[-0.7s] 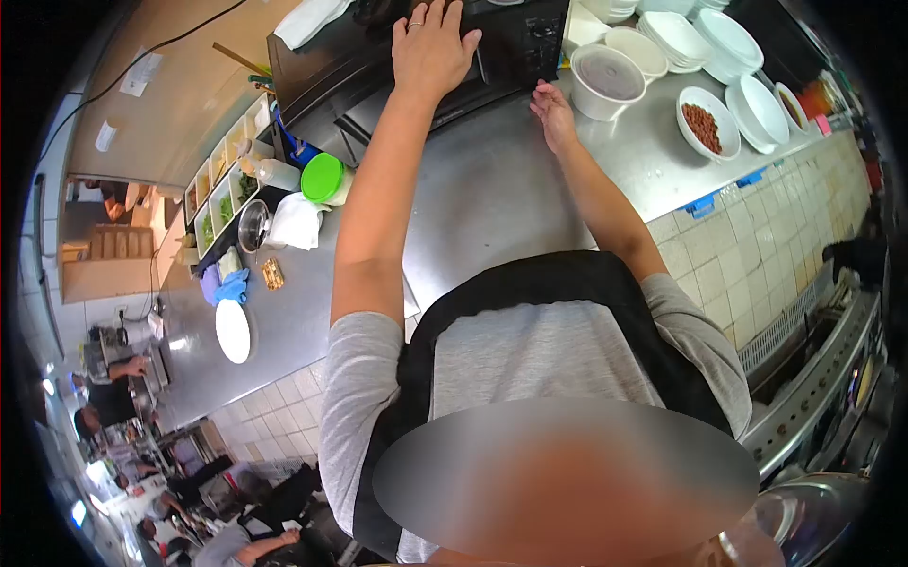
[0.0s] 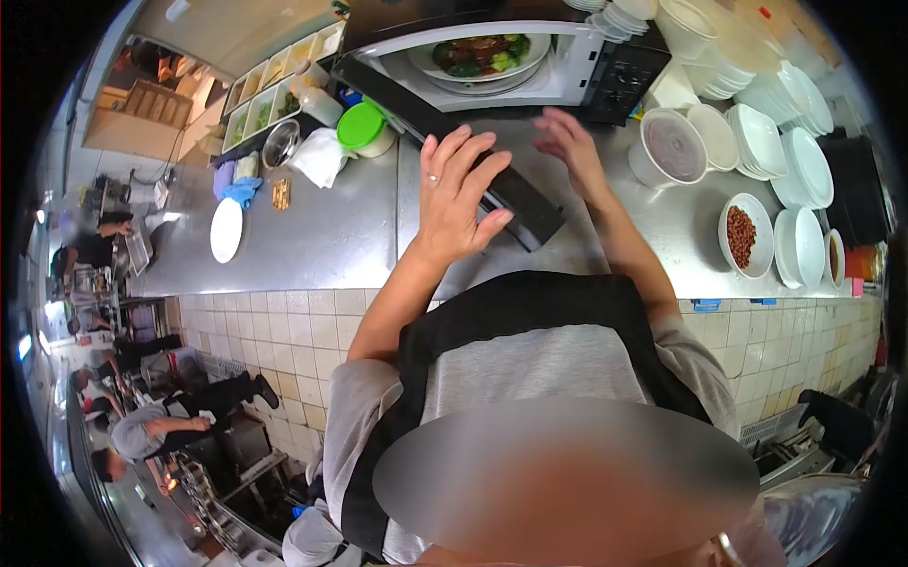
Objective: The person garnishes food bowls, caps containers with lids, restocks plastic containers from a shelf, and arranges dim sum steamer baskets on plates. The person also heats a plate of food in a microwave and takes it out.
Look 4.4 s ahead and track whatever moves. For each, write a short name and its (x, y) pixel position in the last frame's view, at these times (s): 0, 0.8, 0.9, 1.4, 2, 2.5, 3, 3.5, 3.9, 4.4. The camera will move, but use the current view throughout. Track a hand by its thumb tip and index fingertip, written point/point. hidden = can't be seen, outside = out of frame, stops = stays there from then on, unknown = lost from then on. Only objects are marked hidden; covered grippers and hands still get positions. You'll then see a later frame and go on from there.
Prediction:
black microwave door: (451, 145) (373, 208) (371, 218) (497, 136) (683, 182) (795, 241) (795, 241) hidden hidden hidden
white plate of rice, meat and broccoli: (480, 57) (464, 146) (485, 189) (649, 313) (584, 454) (671, 412) (599, 298) (546, 274) (528, 245) (534, 236)
empty white plate: (226, 230) (226, 230) (226, 230) (226, 230) (226, 230) (226, 230) (226, 230) (226, 230) (628, 261) (632, 259)
blue cloth: (243, 191) (243, 191) (243, 191) (243, 191) (243, 191) (243, 191) (243, 191) (243, 191) (243, 191) (654, 201)
left hand: (517, 210)/(505, 156) (332, 277)/(360, 231) (330, 278)/(356, 230) (527, 176)/(524, 137) (527, 297)/(527, 276) (551, 364)/(547, 335) (530, 343)/(518, 318) (477, 296)/(474, 278) (449, 238)/(455, 227) (458, 217)/(454, 203)
right hand: (553, 124)/(549, 112) (544, 154)/(540, 145) (566, 195)/(560, 183) (666, 353)/(668, 335) (652, 363)/(650, 336) (664, 298)/(646, 280) (683, 236)/(674, 232) (687, 212)/(694, 203) (651, 263)/(658, 254) (678, 183)/(675, 175)

